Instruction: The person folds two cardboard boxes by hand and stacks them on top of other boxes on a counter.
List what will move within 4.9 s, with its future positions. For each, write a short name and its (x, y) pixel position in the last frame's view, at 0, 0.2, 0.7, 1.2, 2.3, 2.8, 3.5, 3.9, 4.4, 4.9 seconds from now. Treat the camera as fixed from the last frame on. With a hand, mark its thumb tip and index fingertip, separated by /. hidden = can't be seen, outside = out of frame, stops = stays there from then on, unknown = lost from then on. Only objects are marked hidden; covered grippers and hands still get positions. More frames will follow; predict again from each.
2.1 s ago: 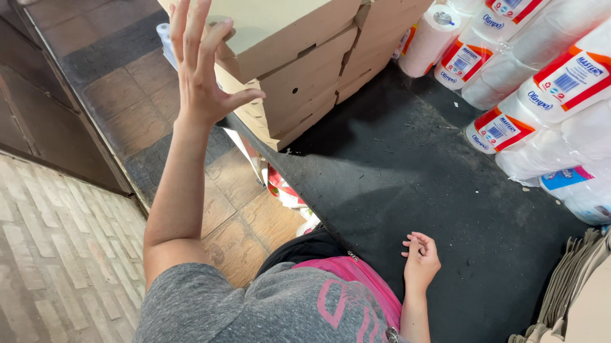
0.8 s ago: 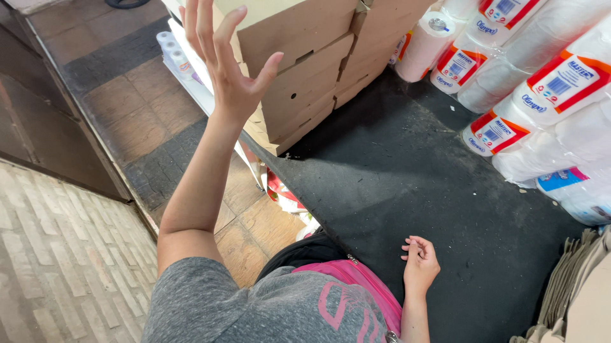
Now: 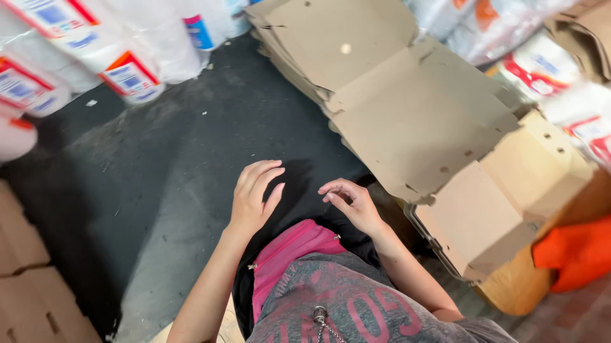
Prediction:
brown cardboard box with hinged lid: (377, 84) (377, 84) (385, 82) (381, 103) (245, 89) (190, 120) (175, 124) (177, 124) (185, 125) (180, 125)
left hand: (281, 181)/(282, 165) (347, 170)/(351, 156) (391, 166)/(388, 167) (381, 173)/(391, 157) (140, 144)/(137, 111) (98, 149)/(97, 129) (257, 238)/(245, 233) (249, 219)/(236, 217) (244, 215)/(236, 216) (242, 217)/(235, 218)
right hand: (330, 194)/(323, 189) (377, 200)/(370, 194) (469, 204)/(453, 192) (478, 190)/(476, 187) (372, 158)/(381, 141) (291, 183)/(289, 175) (246, 198)/(241, 213) (305, 177)/(292, 176) (300, 174)/(295, 164) (275, 179)/(275, 177)

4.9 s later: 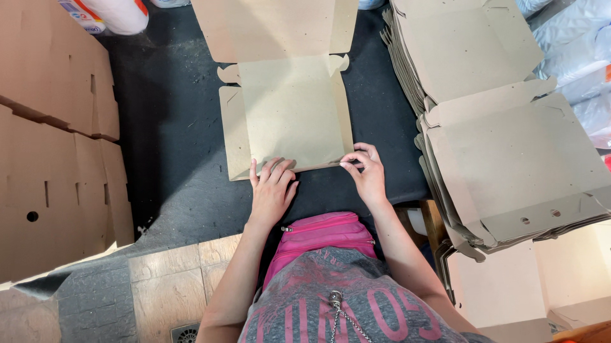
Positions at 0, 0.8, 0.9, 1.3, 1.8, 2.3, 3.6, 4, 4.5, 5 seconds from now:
brown cardboard box with hinged lid: (284, 72) (283, 75) (281, 74) (280, 74) (280, 74) (282, 71) (302, 107) (335, 93) (328, 98) (323, 99)
left hand: (297, 183)/(291, 181) (279, 184)/(285, 181) (260, 187)/(269, 176) (240, 183)/(238, 180) (262, 172)/(265, 171) (263, 170)/(263, 171) (275, 224)/(267, 194) (256, 169)/(254, 172) (284, 168)/(274, 162) (284, 168)/(275, 161)
right hand: (343, 163)/(343, 161) (291, 183)/(295, 170) (282, 183)/(281, 168) (279, 171)/(282, 170) (281, 173)/(281, 167) (290, 173)/(289, 167) (380, 110)/(378, 114) (394, 141)/(394, 137) (333, 150)/(338, 138) (324, 145)/(329, 149)

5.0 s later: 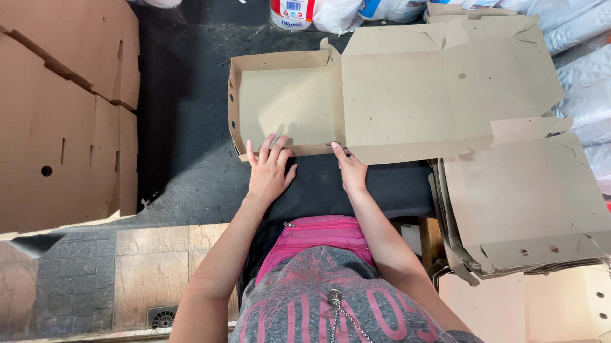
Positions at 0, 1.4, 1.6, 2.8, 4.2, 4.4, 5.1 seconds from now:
brown cardboard box with hinged lid: (346, 103) (308, 110) (269, 111) (282, 94) (294, 113) (297, 120) (277, 99)
left hand: (296, 165)/(289, 156) (240, 155)/(241, 160) (207, 156)/(208, 160) (304, 154)/(301, 153) (308, 90)/(309, 74) (312, 39)/(322, 27) outside
right hand: (338, 148)/(341, 153) (407, 166)/(399, 154) (403, 161)/(420, 150) (382, 155)/(387, 152) (391, 154)/(413, 130) (398, 160)/(426, 124) (337, 182)/(333, 165)

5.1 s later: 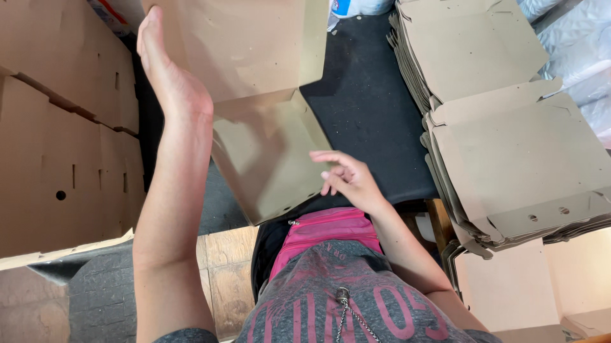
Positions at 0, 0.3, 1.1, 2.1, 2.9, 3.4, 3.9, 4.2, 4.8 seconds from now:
brown cardboard box with hinged lid: (258, 100) (249, 85) (272, 91) (277, 88) (285, 88) stops
left hand: (157, 15)/(157, 6) (129, 86)/(139, 55) (277, 165)/(278, 153) (290, 131)/(287, 129) (294, 130)/(292, 129) (291, 127)/(288, 129) (291, 137)/(286, 130) stops
right hand: (328, 171)/(322, 155) (302, 195)/(293, 178) (351, 131)/(357, 137) (347, 132)/(353, 138) (345, 139)/(351, 145) (342, 137)/(349, 142) (345, 132)/(351, 137) (352, 132)/(352, 111) (349, 128)/(346, 110)

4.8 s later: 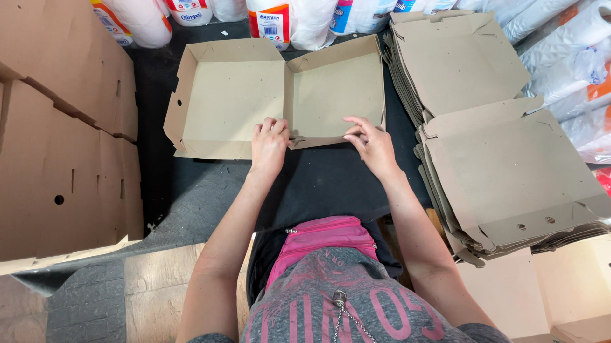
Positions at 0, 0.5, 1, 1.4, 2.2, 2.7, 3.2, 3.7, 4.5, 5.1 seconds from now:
brown cardboard box with hinged lid: (284, 97) (315, 108) (304, 106) (302, 103) (303, 105) (303, 102) (302, 103) (301, 102) (304, 101) (333, 124)
left hand: (289, 144)/(285, 138) (277, 178)/(283, 155) (250, 170)/(253, 157) (215, 178)/(213, 177) (214, 181)/(210, 181) (240, 170)/(235, 173) (240, 169)/(234, 173) (232, 176)/(227, 175) (208, 126)/(177, 127) (278, 124)/(271, 49)
right hand: (347, 138)/(345, 121) (388, 129)/(385, 115) (302, 164)/(296, 158) (305, 157)/(300, 155) (309, 150)/(305, 150) (309, 153)/(305, 153) (308, 154)/(304, 154) (307, 155)/(301, 154) (395, 170)/(392, 161) (388, 156)/(391, 147)

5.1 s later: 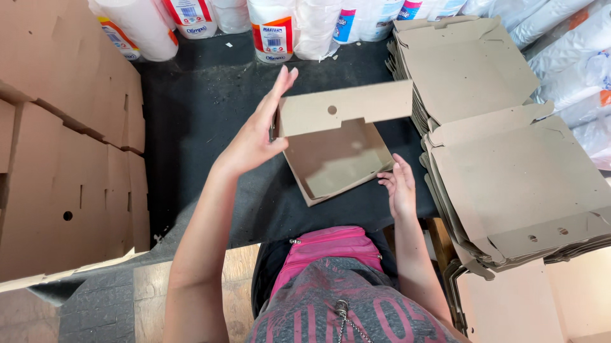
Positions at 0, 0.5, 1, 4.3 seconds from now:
brown cardboard box with hinged lid: (339, 133) (310, 133) (306, 133) hidden
left hand: (283, 137)/(276, 65) (262, 186)/(260, 143) (274, 191)/(255, 153) unknown
right hand: (395, 164)/(398, 154) (372, 169)/(361, 159) (336, 175)/(349, 159) (323, 166)/(315, 166)

